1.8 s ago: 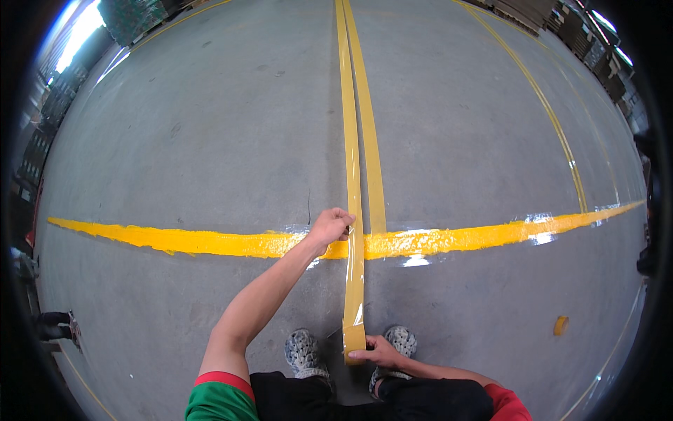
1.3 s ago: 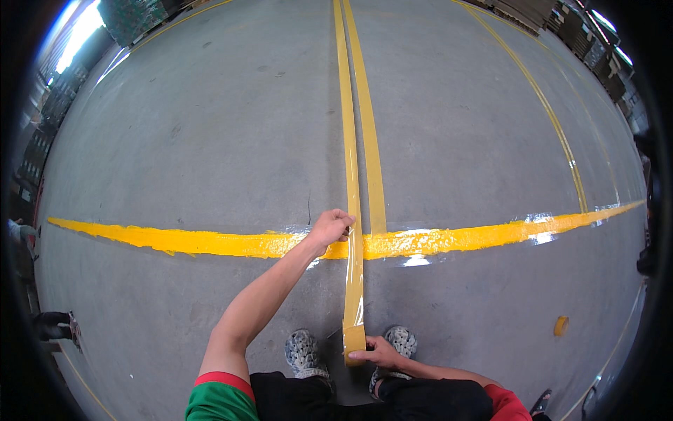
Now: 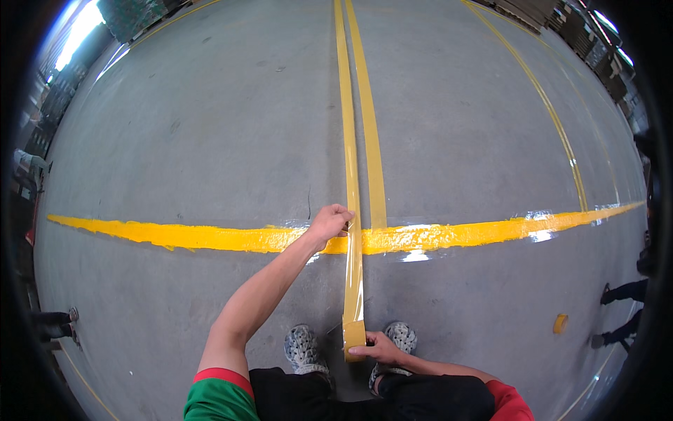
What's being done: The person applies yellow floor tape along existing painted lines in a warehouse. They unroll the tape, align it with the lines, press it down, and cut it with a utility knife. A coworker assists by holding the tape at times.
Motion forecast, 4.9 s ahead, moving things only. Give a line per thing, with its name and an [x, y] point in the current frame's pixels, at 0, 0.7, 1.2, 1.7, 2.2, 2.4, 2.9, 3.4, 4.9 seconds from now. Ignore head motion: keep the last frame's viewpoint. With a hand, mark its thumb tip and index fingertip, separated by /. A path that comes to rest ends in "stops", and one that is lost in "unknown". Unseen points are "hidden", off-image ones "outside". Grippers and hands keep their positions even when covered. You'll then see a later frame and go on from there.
yellow tape roll: [354, 340] [352, 342] [327, 348] [348, 344] [347, 341] [348, 340] stops
left hand: [353, 212]/[350, 217] [341, 224]/[336, 226] [301, 200]/[299, 211] [341, 222]/[337, 224] [347, 231]/[345, 207] [354, 239]/[352, 213] unknown
right hand: [351, 351]/[346, 344] [347, 343]/[343, 341] [325, 360]/[318, 354] [343, 347]/[340, 342] [343, 332]/[337, 338] [343, 330]/[338, 337] [345, 329]/[340, 337] [344, 329]/[341, 339] [349, 323]/[364, 337]

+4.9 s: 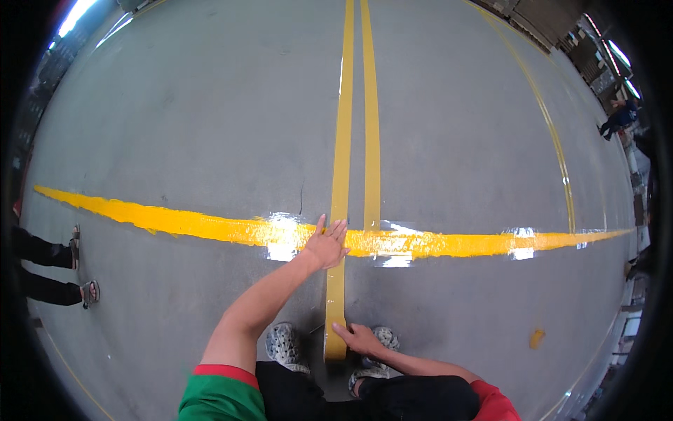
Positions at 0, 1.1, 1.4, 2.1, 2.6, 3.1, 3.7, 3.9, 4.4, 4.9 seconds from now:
thin-bladed utility knife: [318, 329] [318, 329] [352, 311] [371, 214] [350, 217] [348, 224] [359, 216] [378, 246] hidden hidden
left hand: [348, 249]/[344, 225] [339, 310]/[331, 296] [339, 306]/[334, 298] [328, 289]/[328, 300] [334, 289]/[330, 302] [336, 290]/[331, 302] [332, 295]/[329, 305] stops
right hand: [333, 324]/[346, 339] [353, 311]/[354, 305] [361, 310]/[359, 306] [357, 221]/[358, 221] [343, 227]/[345, 224] [341, 232]/[344, 229] [346, 231]/[350, 226] [374, 260]/[373, 256] [354, 210]/[341, 225] [331, 214]/[332, 219]

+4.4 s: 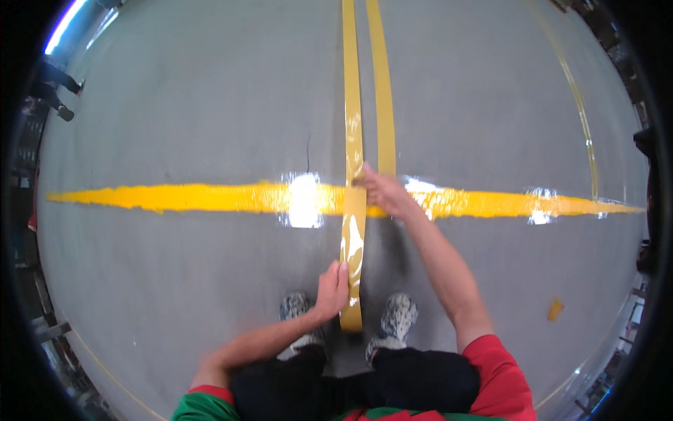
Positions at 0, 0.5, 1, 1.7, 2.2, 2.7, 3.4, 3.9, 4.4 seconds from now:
right hand: [366, 165]/[353, 183] [343, 172]/[344, 176] [356, 174]/[357, 181] [355, 166]/[370, 182] [364, 152]/[367, 171] [356, 169]/[359, 173] [360, 172]/[372, 168] [362, 174]/[371, 170] [357, 174]/[367, 173]

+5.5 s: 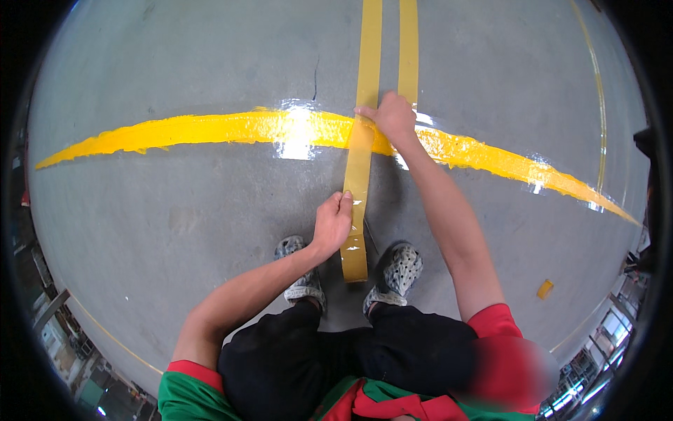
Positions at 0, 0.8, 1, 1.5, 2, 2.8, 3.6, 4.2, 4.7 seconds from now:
yellow tape roll: [354, 259] [353, 257] [352, 258] [351, 258] [353, 258] [353, 259] [358, 271] [361, 254] [373, 256]
thin-bladed utility knife: [370, 235] [370, 235] [372, 239] [376, 235] [392, 106] [374, 115] [395, 107] [384, 264] [390, 225]
left hand: [347, 194]/[347, 210] [347, 191]/[348, 207] [349, 191]/[349, 206] [347, 192]/[347, 207] [349, 193]/[349, 208] [354, 197]/[350, 211] [372, 223]/[362, 227] [364, 203]/[352, 210] [334, 189]/[328, 203]
right hand: [357, 110]/[385, 108] [363, 245]/[371, 233] [371, 245]/[371, 234] [382, 232]/[384, 226] [376, 114]/[378, 112] [365, 120]/[366, 117] [373, 117]/[376, 111] [385, 271]/[382, 261] [396, 245]/[389, 255]

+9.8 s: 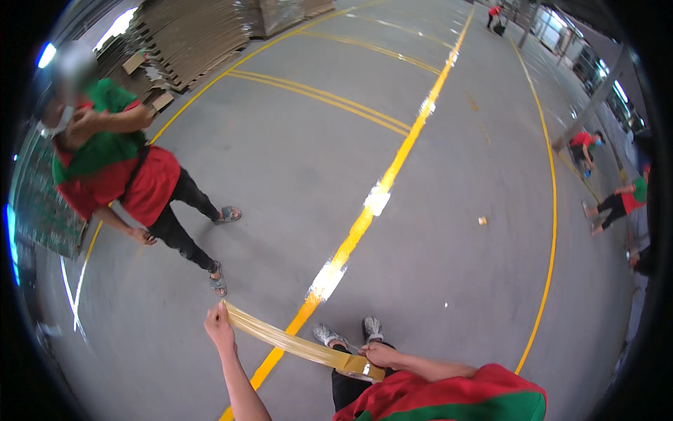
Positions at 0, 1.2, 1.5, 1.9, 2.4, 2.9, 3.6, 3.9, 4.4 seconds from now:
yellow tape roll: [363, 368] [306, 314] [306, 315] [294, 310] [288, 275] [243, 250] [248, 223] [257, 222] [272, 237]
thin-bladed utility knife: [355, 348] [311, 288] [309, 286] [310, 267] [313, 244] [266, 232] [256, 210] [266, 210] [279, 231]
left hand: [222, 306]/[225, 310] [154, 202]/[154, 198] [148, 215]/[138, 218] [268, 311]/[276, 302] [287, 283]/[297, 285] [250, 255]/[263, 253] [238, 250]/[239, 243] [245, 250]/[247, 245] [264, 253]/[265, 251]
right hand: [359, 353]/[358, 358] [313, 295]/[312, 306] [311, 297]/[309, 304] [299, 290]/[293, 294] [319, 245]/[315, 246] [272, 233]/[262, 233] [257, 210]/[255, 211] [269, 206]/[267, 209] [282, 231]/[277, 230]

